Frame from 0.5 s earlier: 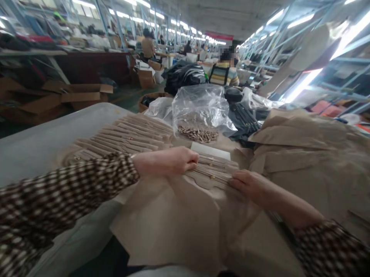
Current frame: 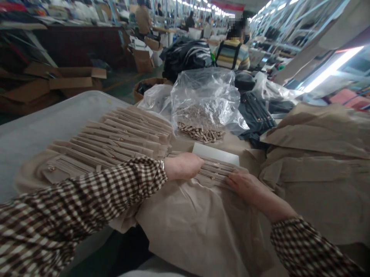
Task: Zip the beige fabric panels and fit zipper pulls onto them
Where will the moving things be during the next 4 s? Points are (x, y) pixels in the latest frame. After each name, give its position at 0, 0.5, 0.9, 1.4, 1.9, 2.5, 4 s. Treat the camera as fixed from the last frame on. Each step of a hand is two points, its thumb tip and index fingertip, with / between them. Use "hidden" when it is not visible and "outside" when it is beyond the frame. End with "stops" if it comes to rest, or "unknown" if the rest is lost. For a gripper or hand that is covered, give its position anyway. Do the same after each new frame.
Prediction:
beige zippered fabric panel: (197, 215) (202, 215) (216, 212) stops
beige zippered fabric panel: (318, 196) (318, 196) (318, 196) (318, 196) (327, 197) (277, 207) (343, 275)
left hand: (196, 170)/(196, 170) (202, 173)/(203, 169) (202, 185)/(210, 184) unknown
right hand: (227, 179)/(227, 186) (230, 177)/(235, 178) (296, 203)/(287, 196) (323, 178)/(307, 160) outside/(369, 163) (306, 236)/(282, 221) outside

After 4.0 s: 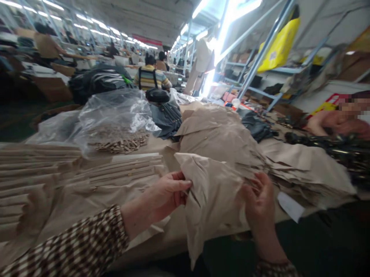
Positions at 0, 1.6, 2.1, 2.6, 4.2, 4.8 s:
beige zippered fabric panel: (211, 196) hidden hidden (211, 239) (275, 241) (203, 222)

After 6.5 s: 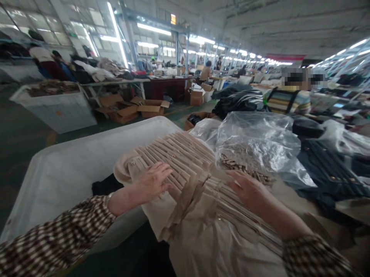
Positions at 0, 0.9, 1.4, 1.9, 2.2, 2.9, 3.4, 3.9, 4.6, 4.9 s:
right hand: (230, 183)/(224, 176) outside unknown

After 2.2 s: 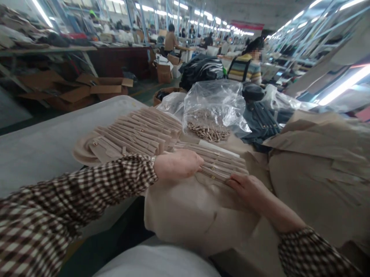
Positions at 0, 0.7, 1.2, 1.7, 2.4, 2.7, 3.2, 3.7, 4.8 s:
beige zippered fabric panel: (199, 212) (214, 185) (189, 206) (203, 204) (203, 204) (203, 204) (203, 204) hidden hidden
beige zippered fabric panel: (321, 189) (321, 189) (321, 189) (321, 189) (317, 167) (314, 130) (332, 194) hidden (208, 221)
right hand: (227, 179)/(230, 188) (218, 174)/(224, 179) (230, 245)/(230, 234) (294, 162)/(287, 161) (311, 126)/(307, 130) outside/(355, 128) (361, 161)/(322, 159) outside (233, 182)/(241, 193)

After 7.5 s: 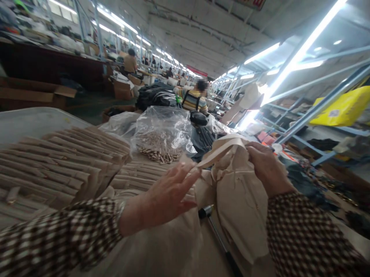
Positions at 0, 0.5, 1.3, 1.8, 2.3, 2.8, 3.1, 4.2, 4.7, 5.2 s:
beige zippered fabric panel: (234, 165) (176, 194) (177, 205) (167, 249) outside (137, 271) (138, 266) (132, 269) stops
beige zippered fabric panel: (246, 219) (246, 219) (246, 219) (246, 219) (246, 219) (246, 219) (246, 219) (249, 211) (259, 208) outside
left hand: (192, 202)/(200, 173) (188, 165)/(192, 166) (201, 163)/(197, 166) (169, 147)/(169, 151) (137, 263)/outside (142, 203)/(134, 204) (149, 216)/(154, 213) (152, 243)/(162, 228) (162, 235)/(167, 228) outside
right hand: (244, 149)/(239, 152) (202, 160)/(199, 159) (201, 183)/(200, 180) unknown

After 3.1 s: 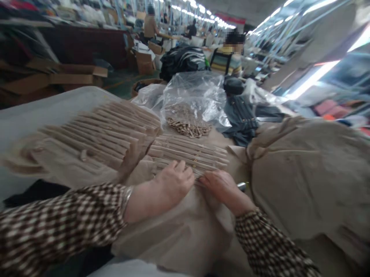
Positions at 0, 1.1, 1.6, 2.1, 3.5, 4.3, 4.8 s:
beige zippered fabric panel: (295, 189) (303, 196) (333, 198) outside (184, 207) stops
beige zippered fabric panel: hidden hidden hidden (307, 169) (307, 169) (319, 165) (307, 188)
left hand: (184, 183)/(188, 181) (188, 204)/(195, 194) (198, 201)/(202, 195) (165, 240)/(151, 250) (179, 210)/(195, 193) (178, 209)/(194, 193) (181, 211)/(196, 194)
right hand: (201, 177)/(205, 185) (325, 191)/(323, 193) outside/(369, 195) (234, 257)/(225, 238) (269, 181)/(254, 170) (266, 185)/(264, 186) (326, 185)/(326, 175)

